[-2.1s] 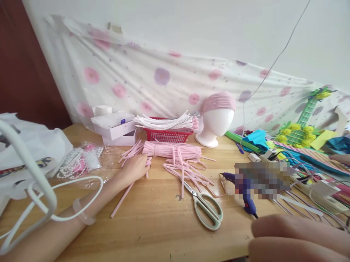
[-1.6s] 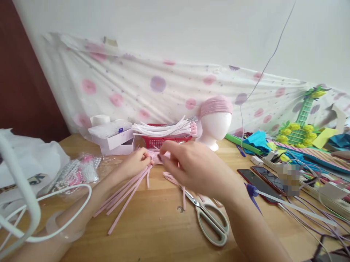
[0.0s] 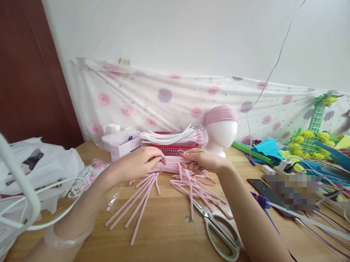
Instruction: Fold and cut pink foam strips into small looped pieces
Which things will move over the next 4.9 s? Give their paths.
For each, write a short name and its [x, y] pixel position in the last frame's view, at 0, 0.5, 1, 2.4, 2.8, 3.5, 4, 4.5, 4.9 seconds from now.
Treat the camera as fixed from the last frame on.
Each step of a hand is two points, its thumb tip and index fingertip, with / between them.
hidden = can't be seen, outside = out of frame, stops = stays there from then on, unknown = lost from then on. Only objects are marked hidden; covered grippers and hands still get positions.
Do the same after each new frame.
pink fuzzy strip: [164, 159] [166, 161] [170, 167] [161, 161] [166, 160] [175, 182] [188, 206] [189, 230] [192, 219]
left hand: [162, 158]/[163, 167] [166, 161]/[159, 172] [168, 167]/[167, 180] [162, 163]/[158, 171] [161, 160]/[161, 165] [170, 183]/[170, 192] [179, 205]/[180, 212] [180, 229]/[177, 238] [184, 217]/[182, 230]
right hand: [177, 155]/[188, 165] [177, 165]/[189, 172] [175, 172]/[176, 178] [169, 168]/[171, 175] [169, 160]/[169, 165] [181, 188]/[182, 193] [190, 206]/[190, 216] [194, 232]/[197, 243] [197, 226]/[206, 241]

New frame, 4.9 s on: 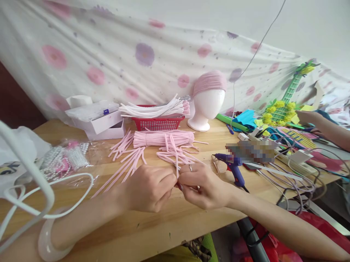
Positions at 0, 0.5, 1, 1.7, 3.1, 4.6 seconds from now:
pink fuzzy strip: [177, 183] [162, 162] [161, 172] [158, 175] [161, 174] [163, 174]
left hand: [169, 182]/[168, 192] [160, 160]/[159, 169] [165, 173]/[163, 181] [163, 175]/[164, 177] [165, 172]/[163, 181] [163, 176]/[164, 182]
right hand: [181, 188]/[189, 197] [177, 161]/[172, 163] [169, 155]/[178, 161] [168, 160]/[165, 170] [182, 146]/[181, 158] [168, 167]/[169, 173]

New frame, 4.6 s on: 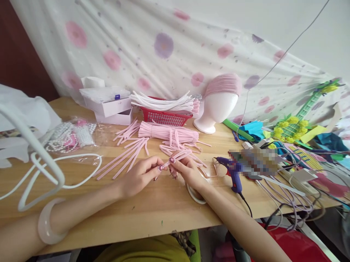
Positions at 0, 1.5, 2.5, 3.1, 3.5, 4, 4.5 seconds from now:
pink fuzzy strip: [165, 165] [165, 174] [158, 181] [161, 171] [164, 174] [166, 174] [164, 176]
left hand: [164, 167]/[164, 173] [158, 174]/[161, 173] [159, 178]/[153, 180] [156, 172]/[158, 177] [160, 174]/[160, 182] [165, 176]/[164, 182] [167, 177]/[167, 185]
right hand: [171, 159]/[170, 165] [170, 173]/[167, 181] [164, 182]/[163, 187] [175, 152]/[171, 167] [167, 169]/[166, 183] [169, 168]/[167, 182] [170, 169]/[171, 181]

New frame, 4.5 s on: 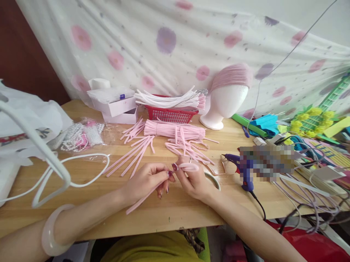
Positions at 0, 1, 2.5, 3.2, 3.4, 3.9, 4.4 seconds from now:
pink fuzzy strip: [170, 174] [164, 172] [141, 157] hidden hidden hidden hidden
left hand: [173, 175]/[173, 182] [165, 168]/[172, 173] [142, 148]/[141, 151] [161, 164]/[158, 156] [159, 168]/[159, 160] [139, 151]/[140, 155] [156, 147]/[165, 156]
right hand: [176, 167]/[177, 178] [195, 149]/[183, 144] [193, 142]/[188, 141] [185, 142]/[189, 155] [188, 139]/[192, 152] [190, 139]/[193, 154] [178, 151]/[184, 164]

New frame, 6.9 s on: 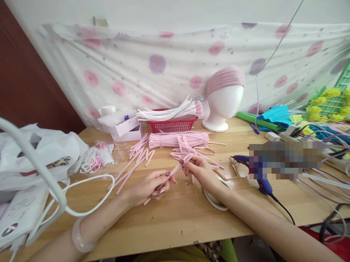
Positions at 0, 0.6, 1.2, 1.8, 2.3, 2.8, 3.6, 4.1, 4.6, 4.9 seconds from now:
pink fuzzy strip: [170, 175] [169, 173] [174, 185] [175, 189] [176, 190] [174, 194] [175, 180] [173, 187] stops
left hand: [171, 175]/[173, 183] [170, 174]/[171, 183] [170, 186]/[169, 196] [167, 188]/[169, 195] [166, 190]/[167, 199] [170, 198]/[164, 205] [162, 177]/[170, 174] [162, 186]/[170, 189] [165, 191]/[170, 190] [167, 189]/[169, 199]
right hand: [181, 161]/[182, 166] [180, 161]/[184, 166] [180, 161]/[180, 188] [181, 189]/[182, 193] [179, 188]/[183, 196] [179, 199]/[183, 207] [177, 181]/[178, 190] [177, 186]/[180, 193] [177, 189]/[183, 197] [179, 190]/[179, 198]

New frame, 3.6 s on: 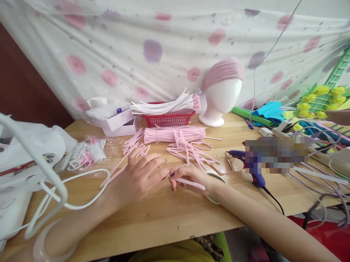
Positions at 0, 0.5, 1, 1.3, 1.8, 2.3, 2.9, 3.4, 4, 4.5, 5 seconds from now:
pink fuzzy strip: [172, 176] [170, 183] [171, 184] [172, 185] [167, 190] [172, 186] [166, 184] [170, 186] [167, 184] [170, 178] [172, 183]
left hand: [158, 173]/[166, 171] [158, 183]/[166, 185] [161, 187]/[166, 186] [163, 185]/[165, 195] [165, 189]/[164, 196] [166, 186]/[164, 192] [167, 183]/[163, 193] [163, 187]/[164, 198] [163, 186]/[165, 192] [159, 184]/[168, 179] [159, 189]/[168, 184]
right hand: [174, 177]/[175, 186] [173, 183]/[177, 190] [174, 185]/[179, 193] [176, 186]/[175, 194] [175, 194]/[175, 201] [175, 185]/[173, 193] [175, 194]/[177, 199] [175, 188]/[175, 197] [173, 188]/[177, 198] [173, 180]/[174, 188] [177, 183]/[182, 186]

